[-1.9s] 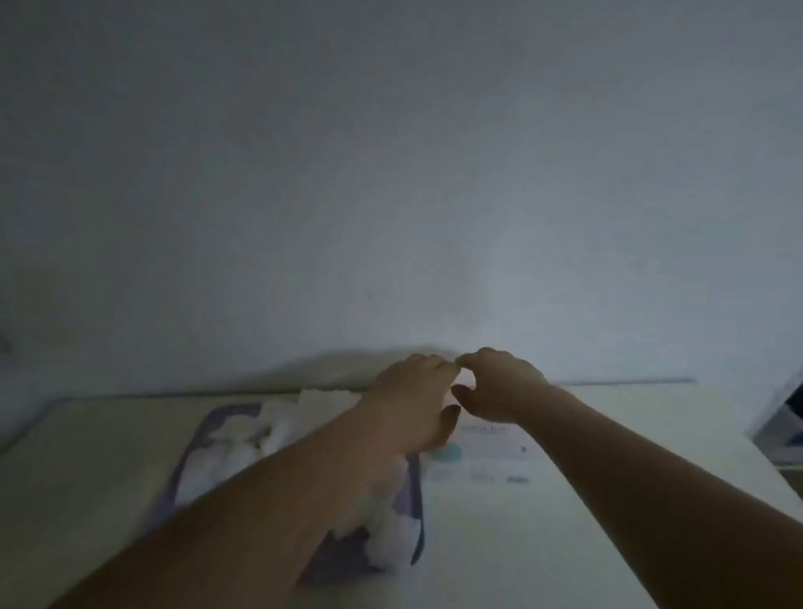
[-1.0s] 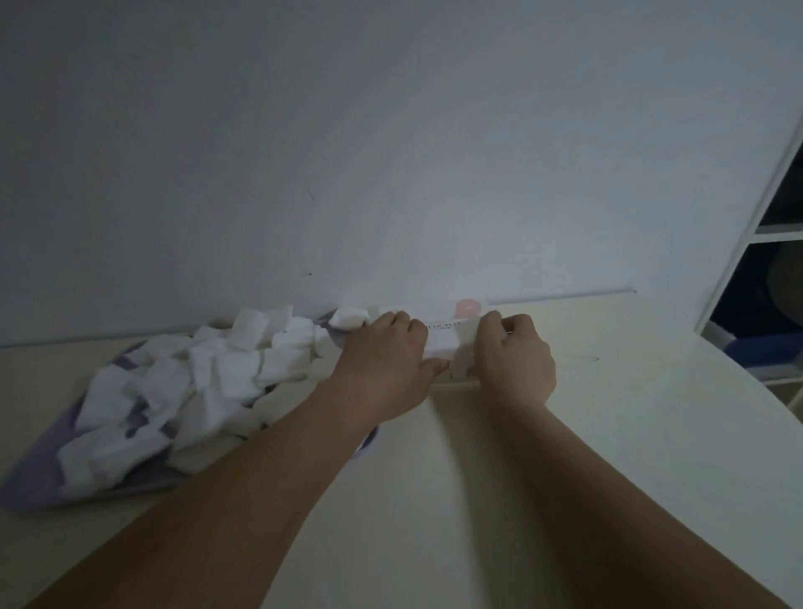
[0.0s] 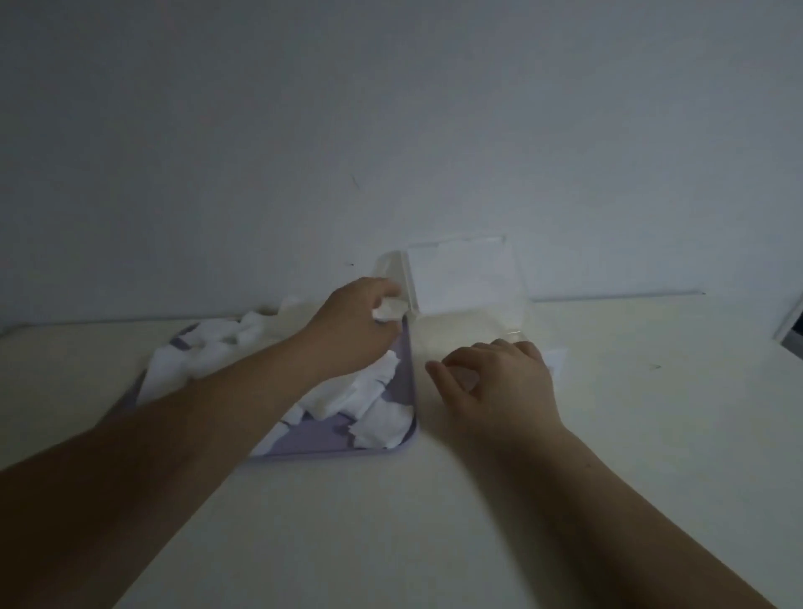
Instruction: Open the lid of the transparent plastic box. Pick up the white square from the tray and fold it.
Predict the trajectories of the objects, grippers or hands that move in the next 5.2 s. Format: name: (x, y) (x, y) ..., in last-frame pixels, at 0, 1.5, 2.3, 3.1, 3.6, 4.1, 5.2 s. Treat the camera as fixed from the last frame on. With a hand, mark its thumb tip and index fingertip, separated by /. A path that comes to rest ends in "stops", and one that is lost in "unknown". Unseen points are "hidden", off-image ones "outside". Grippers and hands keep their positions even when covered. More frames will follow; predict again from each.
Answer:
stack of white cotton squares: (381, 424) (377, 419) (387, 389) (385, 384) (398, 379) (384, 375) (385, 376)
left hand: (396, 324)/(398, 287) (339, 318)/(333, 338) (373, 399)/(379, 378) (374, 388)/(358, 380) (362, 380)/(369, 382) (352, 363)/(363, 377) (331, 352)/(330, 360)
right hand: (441, 363)/(454, 380) (370, 424)/(392, 420) (405, 372)/(386, 371) (397, 365)/(376, 373) (402, 380)/(391, 366) (401, 374)/(385, 358) (393, 378)/(397, 380)

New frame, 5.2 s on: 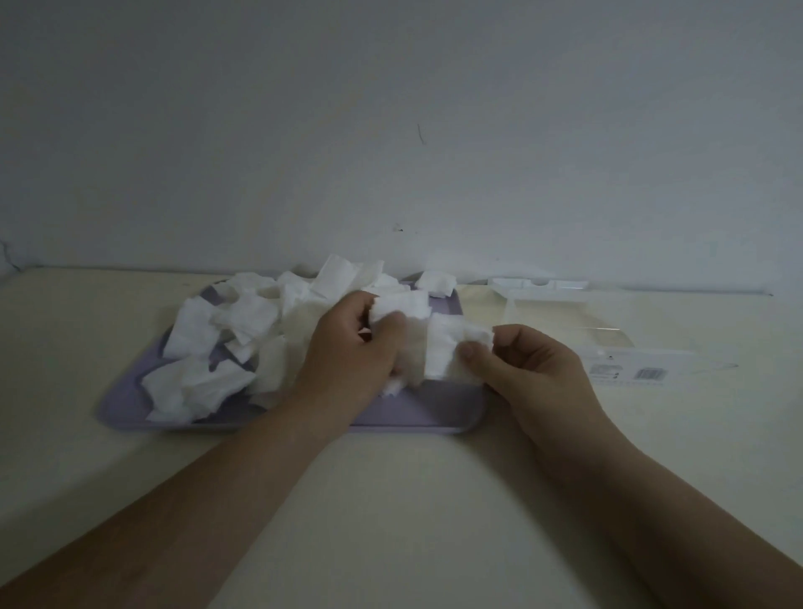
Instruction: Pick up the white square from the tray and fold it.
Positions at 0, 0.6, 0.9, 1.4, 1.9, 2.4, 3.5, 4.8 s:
stack of white cotton squares: (457, 348) (449, 350) (450, 355) (441, 365) (465, 351) (470, 350) (453, 365) (452, 358)
left hand: (394, 317)/(392, 326) (440, 358)/(434, 349) (446, 370)/(435, 324) (436, 382)/(425, 369) (399, 345)/(401, 332) (417, 377)/(391, 322) (436, 375)/(433, 359) (432, 368)/(420, 357)
right hand: (470, 350)/(474, 353) (473, 344)/(449, 341) (458, 369)/(450, 354) (466, 375)/(444, 333) (482, 355)/(473, 310) (487, 360)/(481, 312) (473, 364)/(463, 340) (483, 350)/(472, 335)

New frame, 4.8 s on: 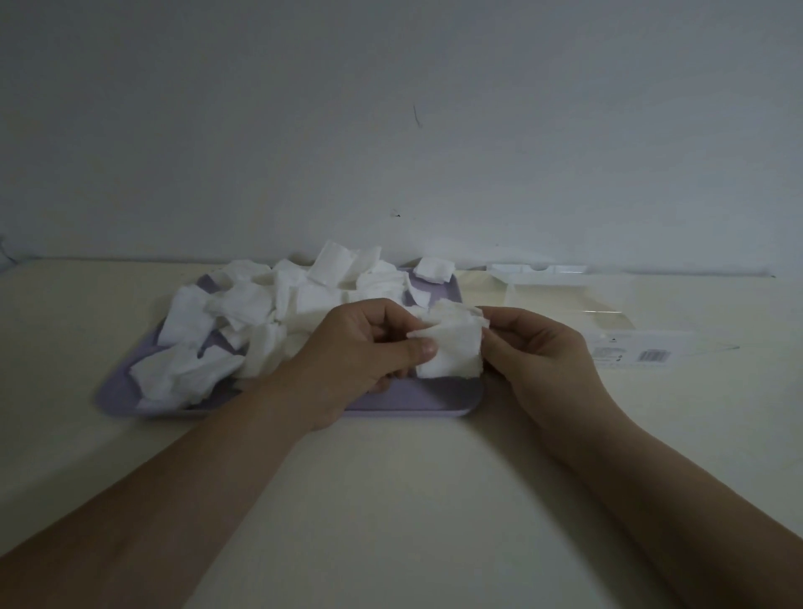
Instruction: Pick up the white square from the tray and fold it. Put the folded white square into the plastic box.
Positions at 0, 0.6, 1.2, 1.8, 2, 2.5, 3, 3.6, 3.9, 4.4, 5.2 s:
stack of white cotton squares: (449, 342) (444, 343) (435, 349) (446, 362) (445, 361) (443, 337) (444, 339) (556, 261) (572, 300) (551, 306) (529, 301)
stack of white cotton squares: hidden hidden hidden hidden hidden hidden hidden (415, 335) (415, 335) (415, 335) (436, 309)
left hand: (429, 352)/(417, 341) (443, 374)/(438, 314) (436, 370)/(434, 338) (430, 315)/(410, 357) (465, 335)/(439, 354) (433, 346)/(433, 333) (456, 360)/(439, 332) (504, 344)/(491, 259) (533, 363)/(548, 311) (526, 370)/(537, 311) (438, 309)/(451, 289)
right hand: (480, 334)/(469, 319) (459, 375)/(452, 315) (455, 322)/(434, 310) (472, 322)/(457, 287) (473, 322)/(452, 297) (466, 356)/(459, 302) (444, 339)/(455, 301) (570, 260)/(569, 269) (573, 295)/(583, 295) (545, 306)/(565, 281) (518, 301)/(509, 289)

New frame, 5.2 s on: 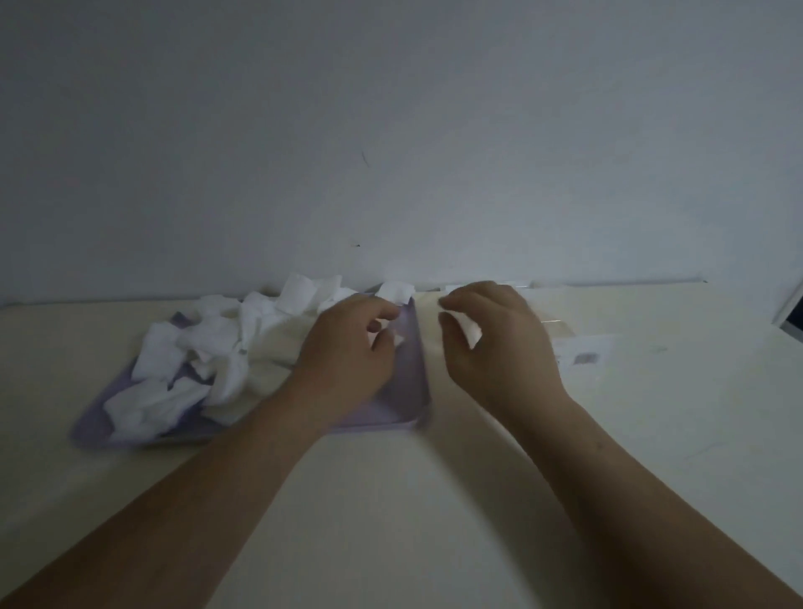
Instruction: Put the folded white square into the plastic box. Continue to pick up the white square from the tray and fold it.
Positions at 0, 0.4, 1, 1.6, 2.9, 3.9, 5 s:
stack of white cotton squares: (383, 331) (368, 356) (353, 358) (330, 344) (358, 340) (385, 331) (354, 352)
left hand: (385, 331)/(397, 312) (374, 372)/(352, 354) (340, 365)/(348, 347) (331, 341)/(330, 332) (360, 354)/(349, 336) (369, 367)/(353, 370) (353, 355)/(344, 329)
right hand: (451, 320)/(444, 310) (408, 365)/(400, 339) (380, 351)/(388, 332) (393, 328)/(402, 326) (372, 347)/(368, 346) (399, 325)/(400, 323) (384, 338)/(367, 331)

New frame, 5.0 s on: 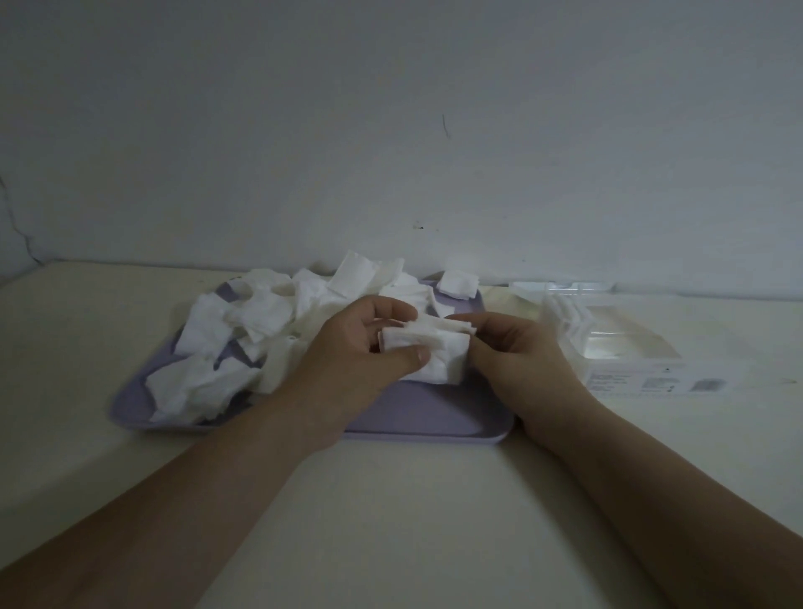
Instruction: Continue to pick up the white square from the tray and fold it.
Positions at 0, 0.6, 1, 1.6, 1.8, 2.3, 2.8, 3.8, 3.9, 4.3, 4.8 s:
stack of white cotton squares: (428, 349) (423, 347) (447, 348) (438, 343) (438, 341) (430, 340) (429, 350) (450, 327) (445, 331) (425, 349) (425, 348)
left hand: (425, 352)/(416, 321) (419, 345)/(413, 326) (435, 356)/(432, 340) (436, 354)/(425, 335) (431, 361)/(420, 355) (417, 356)/(420, 330) (300, 390)/(265, 374) (397, 344)/(419, 332) (399, 350)/(412, 339) (410, 353)/(414, 345) (414, 357)/(399, 329)
right hand: (460, 336)/(442, 326) (445, 352)/(433, 333) (465, 338)/(450, 320) (448, 359)/(441, 338) (457, 354)/(438, 327) (443, 352)/(445, 341) (436, 357)/(445, 352) (446, 335)/(455, 327) (440, 337)/(450, 329) (442, 344)/(431, 328) (419, 365)/(424, 338)

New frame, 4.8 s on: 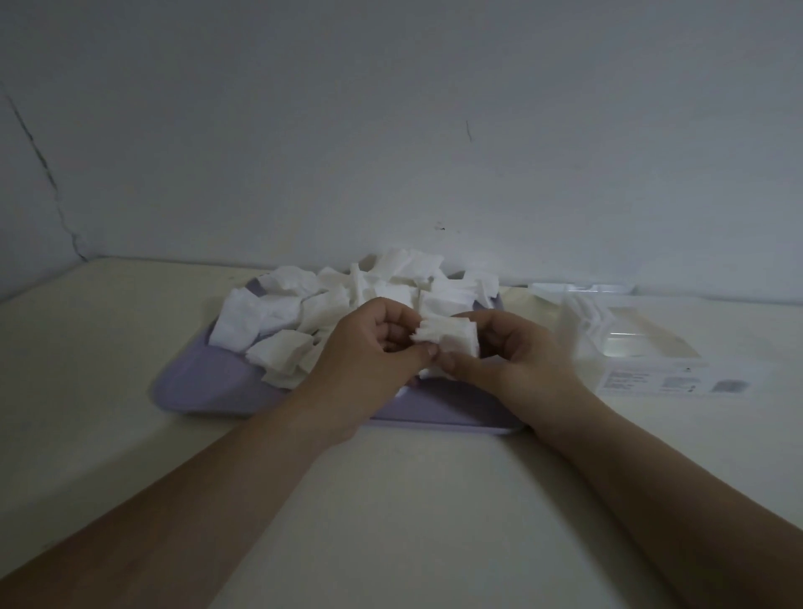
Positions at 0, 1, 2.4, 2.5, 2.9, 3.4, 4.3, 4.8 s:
stack of white cotton squares: (447, 343) (453, 332) (473, 328) (472, 329) (471, 332) (448, 341) stops
left hand: (436, 351)/(422, 325) (439, 346)/(442, 323) (413, 375)/(410, 344) (415, 382)/(413, 342) (408, 341)/(415, 318) (431, 369)/(429, 345) (444, 365)/(440, 354) (402, 402)/(387, 375)
right hand: (441, 359)/(446, 333) (454, 348)/(459, 299) (470, 340)/(484, 312) (468, 341)/(481, 316) (463, 344)/(477, 318) (453, 352)/(448, 328) (471, 370)/(451, 292) (450, 355)/(456, 312)

